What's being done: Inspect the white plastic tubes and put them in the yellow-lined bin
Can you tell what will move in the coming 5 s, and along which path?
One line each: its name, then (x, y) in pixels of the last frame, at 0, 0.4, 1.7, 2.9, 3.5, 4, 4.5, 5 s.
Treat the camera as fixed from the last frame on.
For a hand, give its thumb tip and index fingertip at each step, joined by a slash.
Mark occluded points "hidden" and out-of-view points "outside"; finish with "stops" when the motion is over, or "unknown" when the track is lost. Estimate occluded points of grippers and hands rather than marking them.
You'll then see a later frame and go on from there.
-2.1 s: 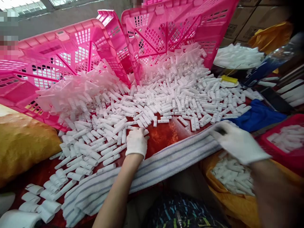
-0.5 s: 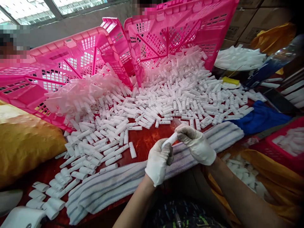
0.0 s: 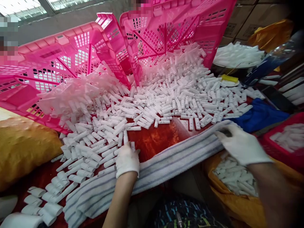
white plastic tube: (133, 147) (160, 138) hidden hidden hidden hidden hidden hidden
white plastic tube: (191, 124) (175, 131) hidden hidden hidden hidden hidden hidden
white plastic tube: (121, 151) (121, 151) (125, 147) (170, 140) (162, 138) (179, 144) hidden hidden
white plastic tube: hidden (128, 137) (128, 137) (128, 137) (128, 137) (128, 137) (142, 135) (156, 139)
white plastic tube: hidden hidden hidden (172, 124) (172, 124) (172, 124) (170, 130) (168, 136)
left hand: (138, 149)/(132, 144) (163, 137)/(162, 134) (126, 149)/(126, 145) (167, 145)/(165, 140) (164, 139)/(160, 139) (175, 145)/(175, 145) (143, 135)/(144, 133) (162, 137)/(157, 135)
right hand: (215, 131)/(217, 131) (172, 125)/(176, 122) (207, 127)/(210, 127) (175, 120)/(180, 121) (169, 128)/(171, 129) (189, 137)/(188, 135) unknown

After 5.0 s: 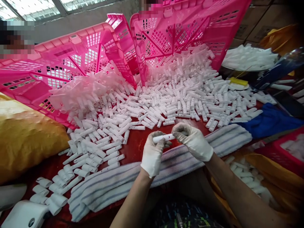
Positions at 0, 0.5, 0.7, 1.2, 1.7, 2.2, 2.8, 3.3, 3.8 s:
white plastic tube: (162, 138) (167, 139) (173, 140) (201, 145) hidden hidden hidden hidden hidden
white plastic tube: (139, 127) (139, 127) (139, 127) (139, 127) (141, 130) (165, 141) (170, 139) (217, 153) hidden
left hand: (167, 136)/(161, 135) (167, 138)/(163, 136) (171, 138)/(171, 142) (179, 145)/(177, 139) (147, 132)/(144, 125) (168, 139)/(164, 139) (167, 136)/(166, 139) (155, 132)/(153, 127) (153, 133)/(152, 130)
right hand: (170, 132)/(173, 133) (175, 131)/(177, 131) (179, 136)/(180, 135) (208, 134)/(206, 136) (167, 123)/(165, 122) (167, 130)/(170, 133) (178, 134)/(179, 133) (211, 139)/(213, 138) (169, 122)/(166, 119)

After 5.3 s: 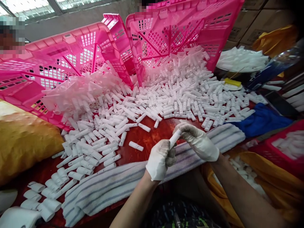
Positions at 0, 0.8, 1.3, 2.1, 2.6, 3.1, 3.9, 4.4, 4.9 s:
white plastic tube: (174, 138) (182, 142) hidden hidden hidden hidden hidden hidden hidden
white plastic tube: (136, 146) (136, 146) (146, 144) (165, 139) (172, 146) (166, 138) (170, 140) hidden hidden
left hand: (169, 140)/(172, 147) (177, 146)/(181, 155) (144, 157)/(146, 148) (170, 143)/(169, 141) (171, 151)/(180, 158) (168, 141)/(167, 148) (173, 144)/(172, 150) (161, 140)/(160, 131) (152, 132)/(147, 127)
right hand: (181, 133)/(180, 131) (189, 133)/(188, 135) unknown

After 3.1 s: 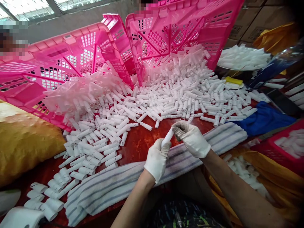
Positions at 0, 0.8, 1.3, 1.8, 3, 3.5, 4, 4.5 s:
white plastic tube: (146, 126) (146, 126) (146, 126) (148, 131) (171, 139) hidden hidden hidden
white plastic tube: hidden hidden hidden hidden hidden hidden (153, 128) (169, 141)
left hand: (169, 141)/(169, 147) (174, 144)/(173, 150) (162, 140)/(162, 130) (153, 132)/(148, 126) (164, 138)/(166, 145) (141, 128)/(141, 124) (156, 129)/(156, 125) (172, 142)/(171, 141)
right hand: (171, 129)/(173, 128) (178, 132)/(178, 132) unknown

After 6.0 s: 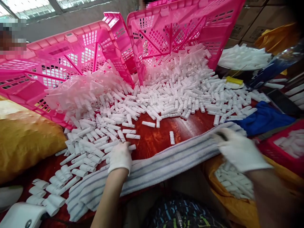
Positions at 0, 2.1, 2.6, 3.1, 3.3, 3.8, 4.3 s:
white plastic tube: (149, 124) (147, 133) (149, 136) (163, 146) (168, 138) (170, 143) hidden
left hand: (130, 147)/(130, 145) (145, 137)/(146, 134) (151, 137)/(150, 134) (164, 142)/(165, 148) (163, 140)/(165, 146) (167, 142)/(177, 156) (153, 134)/(150, 133)
right hand: (210, 136)/(207, 137) (184, 113)/(184, 111) (175, 119)/(177, 121) (164, 135)/(167, 137) (174, 128)/(172, 130) (174, 141)/(171, 139) (182, 134)/(187, 129)

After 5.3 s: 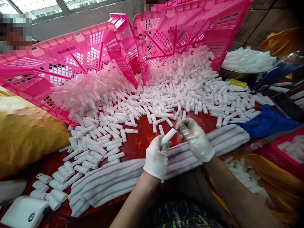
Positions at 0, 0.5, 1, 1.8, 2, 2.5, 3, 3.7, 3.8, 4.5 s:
white plastic tube: (168, 136) (177, 145) hidden hidden hidden hidden hidden hidden hidden hidden
white plastic tube: (132, 130) (132, 130) (139, 132) (166, 137) (166, 139) (165, 138) (167, 136) hidden hidden hidden
white plastic tube: (161, 130) (161, 130) (161, 130) (175, 130) hidden hidden hidden hidden hidden hidden
white plastic tube: hidden hidden hidden (131, 124) (131, 124) (131, 124) (131, 124) (131, 124) (137, 124) (167, 132)
left hand: (169, 141)/(166, 137) (175, 145)/(182, 156) (138, 133)/(139, 131) (163, 144)/(162, 138) (167, 142)/(164, 138) (164, 143)/(162, 136) (171, 140)/(166, 135) (127, 129)/(128, 122) (132, 127)/(134, 124) (163, 138)/(164, 133)
right hand: (175, 125)/(176, 127) (180, 139)/(179, 139) unknown

